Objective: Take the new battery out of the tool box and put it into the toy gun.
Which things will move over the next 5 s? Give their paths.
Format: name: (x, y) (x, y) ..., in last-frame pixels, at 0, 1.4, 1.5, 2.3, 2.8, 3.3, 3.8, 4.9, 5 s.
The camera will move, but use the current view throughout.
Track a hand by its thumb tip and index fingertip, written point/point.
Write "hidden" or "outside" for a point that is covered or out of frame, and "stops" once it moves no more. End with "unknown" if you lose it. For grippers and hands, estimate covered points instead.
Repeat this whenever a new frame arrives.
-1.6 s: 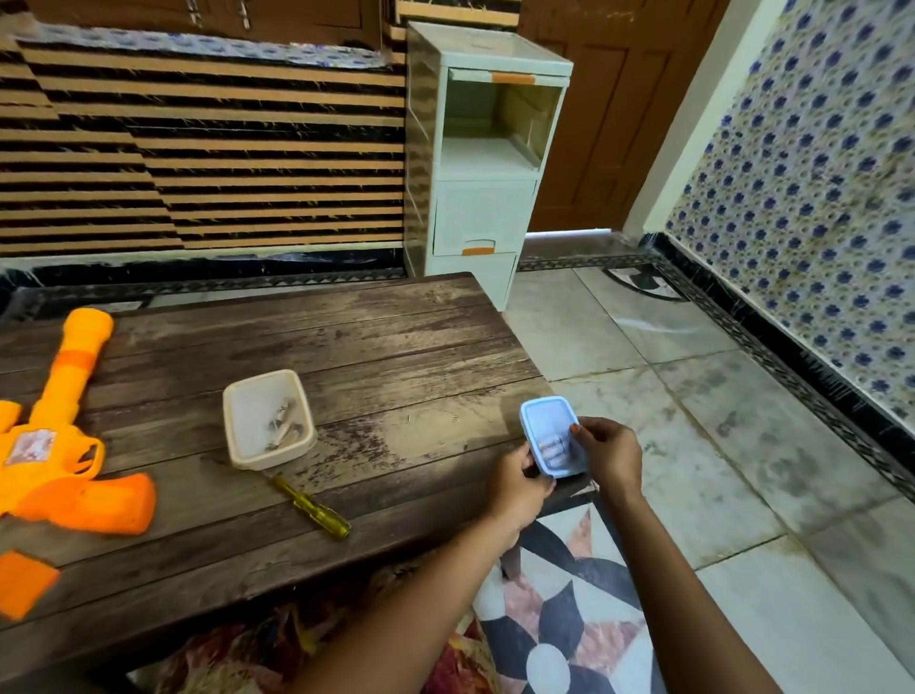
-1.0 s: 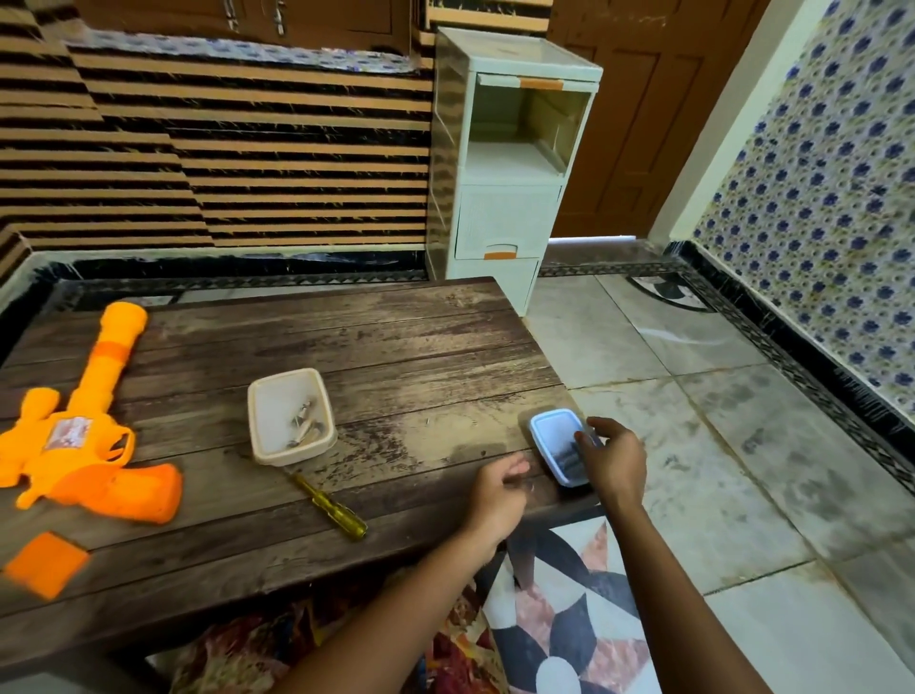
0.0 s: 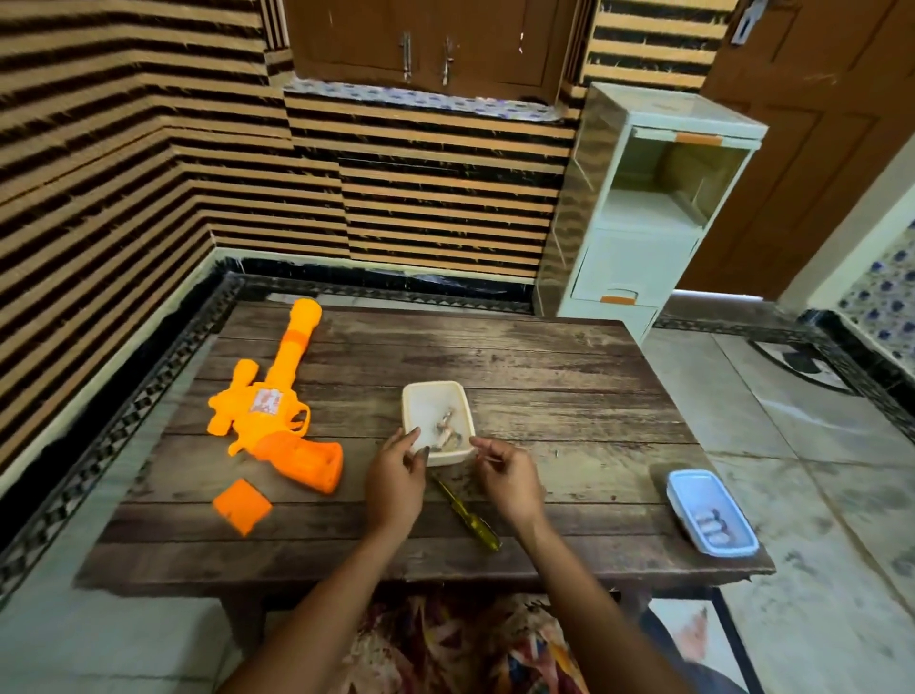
translucent beige lid: (437, 418) (434, 423) (434, 422) (431, 419) (436, 426) (440, 426) (421, 351) (390, 386) (390, 386)
left hand: (422, 450)/(416, 429) (448, 488)/(447, 463) (447, 482)/(446, 459) (448, 441)/(437, 448) (415, 453)/(449, 437) (417, 449)/(457, 433) (403, 337)/(410, 318) (320, 439)/(247, 436) (323, 435)/(237, 435)

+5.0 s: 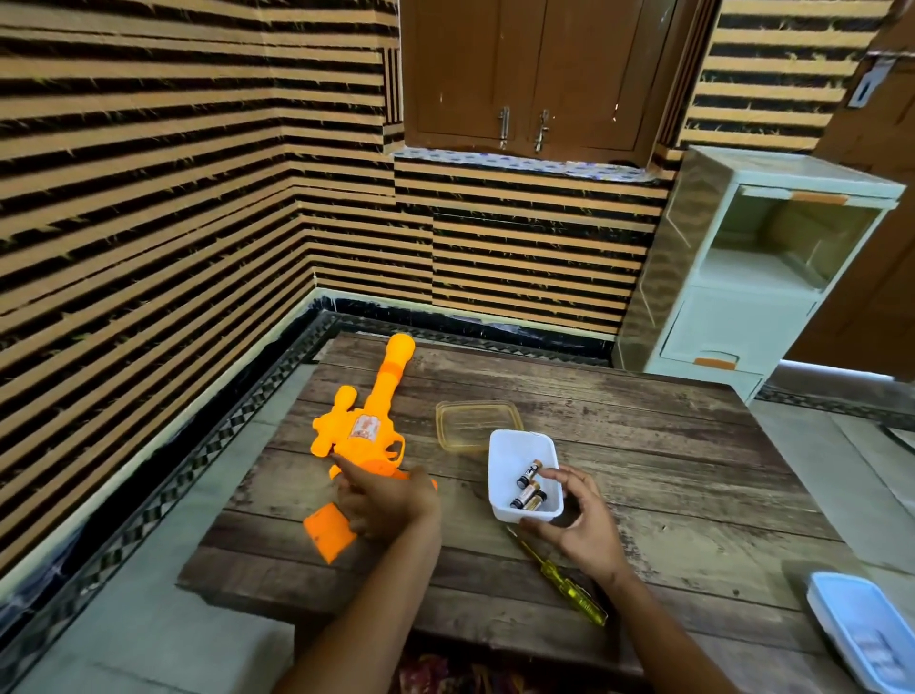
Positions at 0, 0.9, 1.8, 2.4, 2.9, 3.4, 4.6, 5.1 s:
orange toy gun: (366, 429) (389, 431) (387, 433) (392, 432) (396, 433) (397, 432) (415, 433) (415, 437)
black and gold AA battery: (529, 474) (529, 474) (492, 440) (420, 497) (422, 516) (425, 525) (432, 503) (426, 513)
black and gold AA battery: (525, 495) (525, 495) (525, 495) (525, 495) (525, 495) (525, 495) hidden (442, 498)
left hand: (411, 465)/(334, 453) (378, 484)/(358, 468) (379, 481)/(357, 466) (381, 486)/(360, 466) (380, 485)/(357, 465) (381, 485)/(359, 465) (434, 501)/(381, 454) (390, 466)/(383, 449)
right hand: (520, 525)/(534, 477) (549, 470)/(547, 456) (486, 448)/(486, 420) (424, 502)/(413, 491) (418, 496)/(417, 494) (417, 506)/(420, 503) (502, 480)/(511, 466) (444, 494)/(446, 478)

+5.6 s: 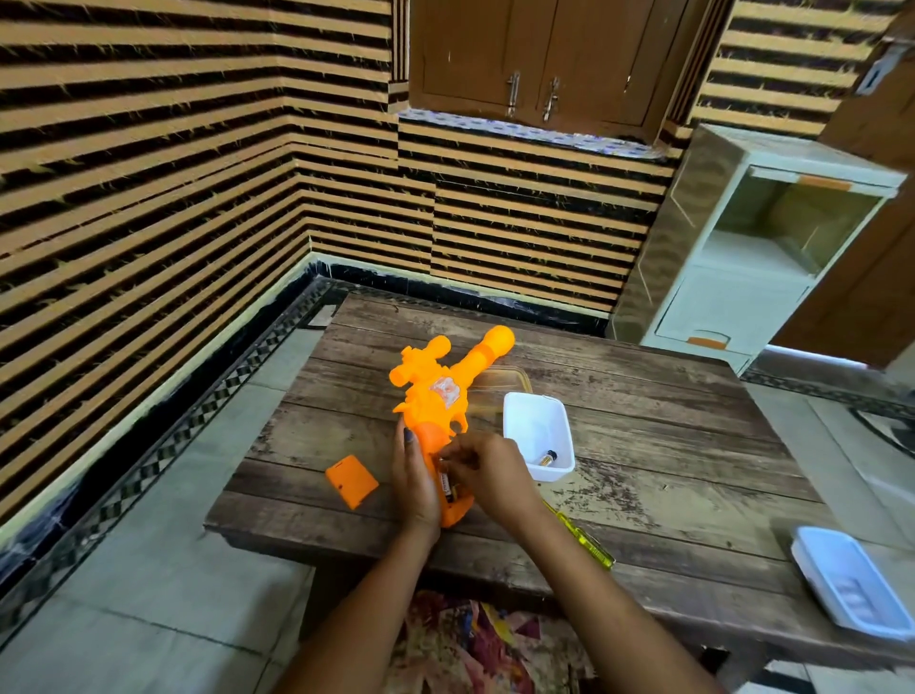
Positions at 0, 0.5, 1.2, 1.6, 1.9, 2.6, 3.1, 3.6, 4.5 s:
orange toy gun: (443, 393) (446, 394) (432, 392) (426, 394) (419, 394) stops
black and gold AA battery: (446, 484) (443, 473) (439, 458) (439, 460) stops
black and gold AA battery: (445, 464) (440, 464) (433, 465) stops
black and gold AA battery: (548, 459) (548, 459) (548, 459) (548, 459) (548, 459) (504, 444) (468, 431) (428, 474) (421, 473)
left hand: (411, 423)/(407, 408) (415, 429)/(409, 406) (402, 425)/(402, 412) (398, 430)/(401, 411) (396, 427)/(400, 417) (397, 437)/(397, 420) (400, 430)/(397, 416) (399, 430)/(402, 413) (397, 438)/(389, 422)
right hand: (448, 462)/(438, 454) (440, 473)/(438, 461) (444, 484)/(434, 474) (437, 466)/(426, 461) (431, 461)/(422, 456) (540, 441)/(532, 440) (482, 441)/(483, 428) (442, 487)/(428, 475) (437, 482)/(447, 463)

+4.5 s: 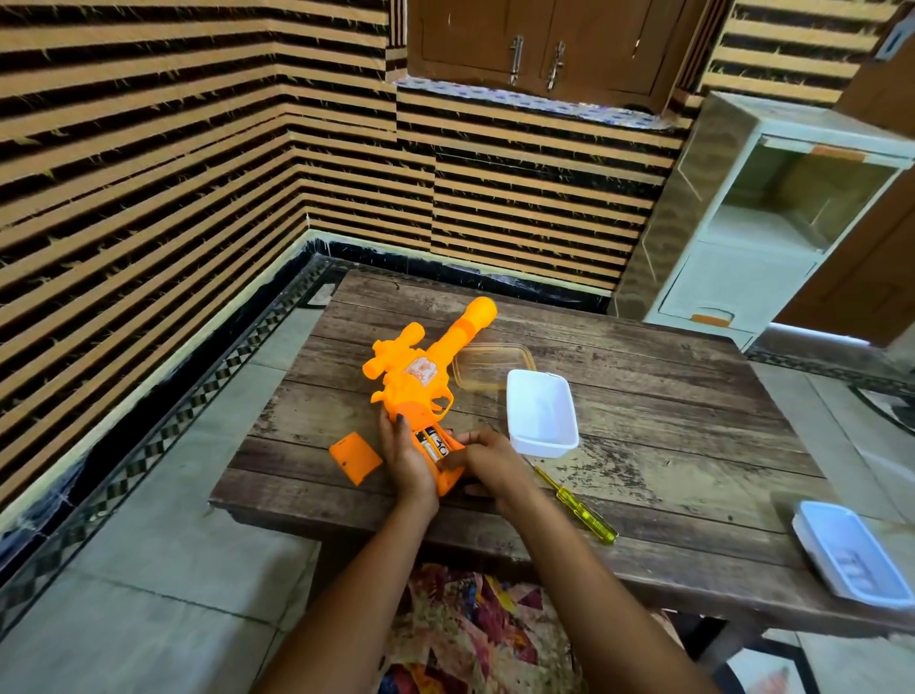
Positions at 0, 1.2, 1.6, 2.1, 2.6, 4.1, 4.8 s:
orange battery cover: (356, 458) (361, 456) (398, 452) (424, 468) (417, 473) (449, 475) (447, 470)
left hand: (400, 415)/(392, 399) (373, 451)/(359, 415) (418, 461)/(394, 421) (427, 472)/(426, 438) (416, 502)/(420, 453) (439, 480)/(445, 458) (444, 480)/(465, 440)
right hand: (440, 458)/(451, 440) (460, 451)/(455, 441) (456, 452)/(452, 439) (430, 502)/(456, 435) (436, 503)/(454, 439) (445, 511)/(456, 444) (448, 516)/(482, 429)

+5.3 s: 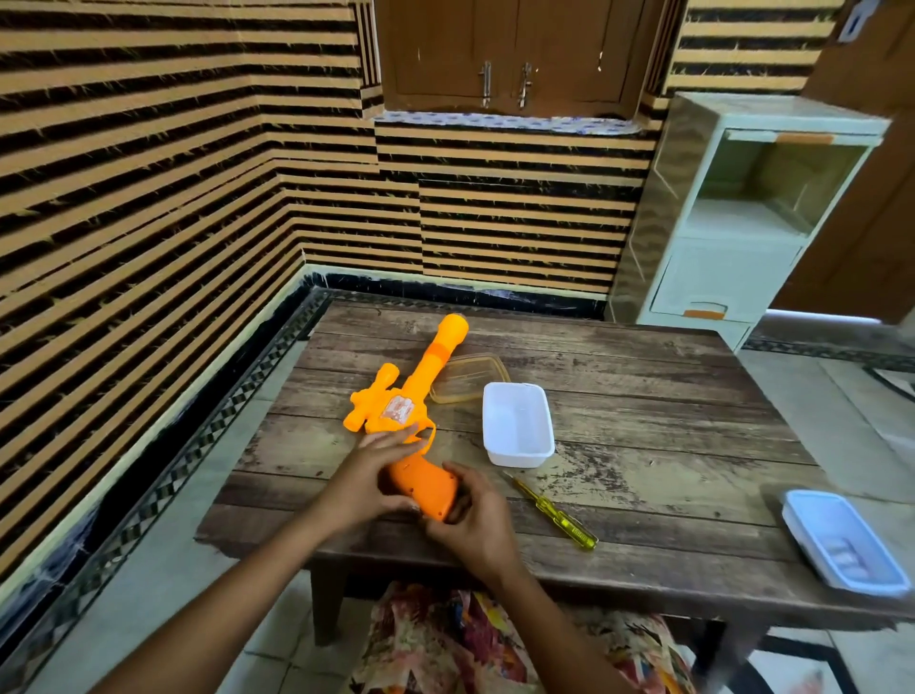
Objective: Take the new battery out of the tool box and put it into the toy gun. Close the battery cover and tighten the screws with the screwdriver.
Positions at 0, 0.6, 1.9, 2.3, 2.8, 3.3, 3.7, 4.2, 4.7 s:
left hand: (421, 506)/(426, 427) (382, 447)/(345, 437) (395, 454)/(356, 432) (395, 449)/(357, 430) (401, 449)/(361, 427) stops
right hand: (420, 519)/(438, 462) (423, 524)/(440, 465) (646, 454)/(648, 459) (647, 460)/(648, 469) (445, 484)/(444, 479) (430, 492)/(432, 475) (429, 489)/(430, 474) (427, 486)/(426, 466) (440, 516)/(430, 479)

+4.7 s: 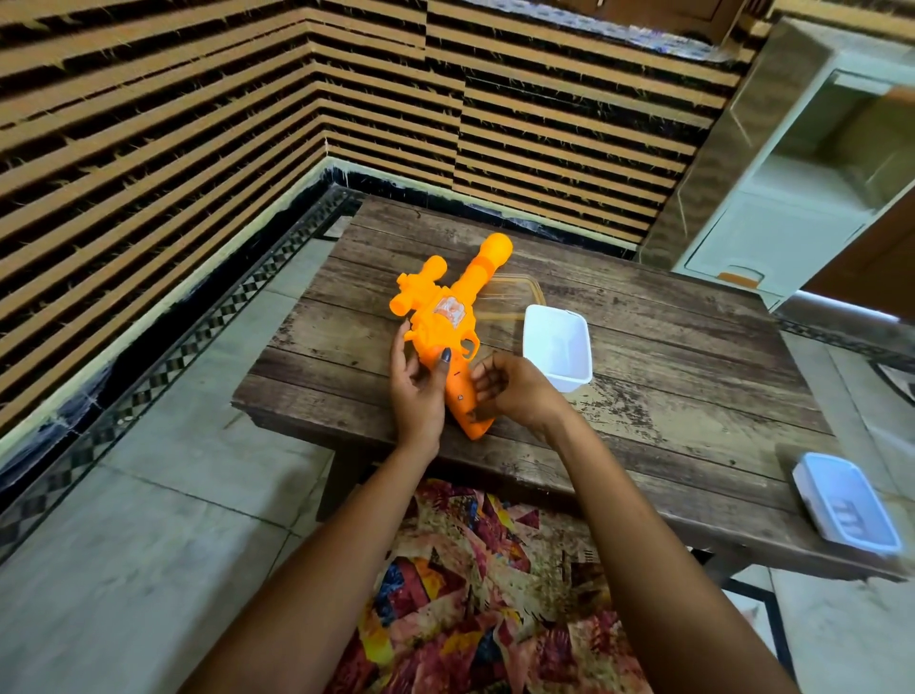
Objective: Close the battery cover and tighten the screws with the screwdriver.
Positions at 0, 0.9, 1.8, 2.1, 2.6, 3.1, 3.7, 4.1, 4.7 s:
orange toy gun: (449, 313) (466, 317) stops
orange battery cover: (466, 403) (481, 405) (484, 411) stops
yellow screwdriver: (583, 433) (569, 419) (538, 422) (536, 419) (537, 393) (532, 410) (528, 416) stops
left hand: (449, 354)/(407, 323) (454, 379)/(423, 326) (460, 388)/(419, 338) stops
right hand: (475, 421)/(473, 385) (579, 426)/(589, 409) (533, 424)/(534, 416) (532, 425)/(533, 413) (512, 388)/(533, 380) (522, 385)/(537, 388) (523, 396)/(535, 399) (520, 402)/(533, 402) (519, 411)/(534, 393)

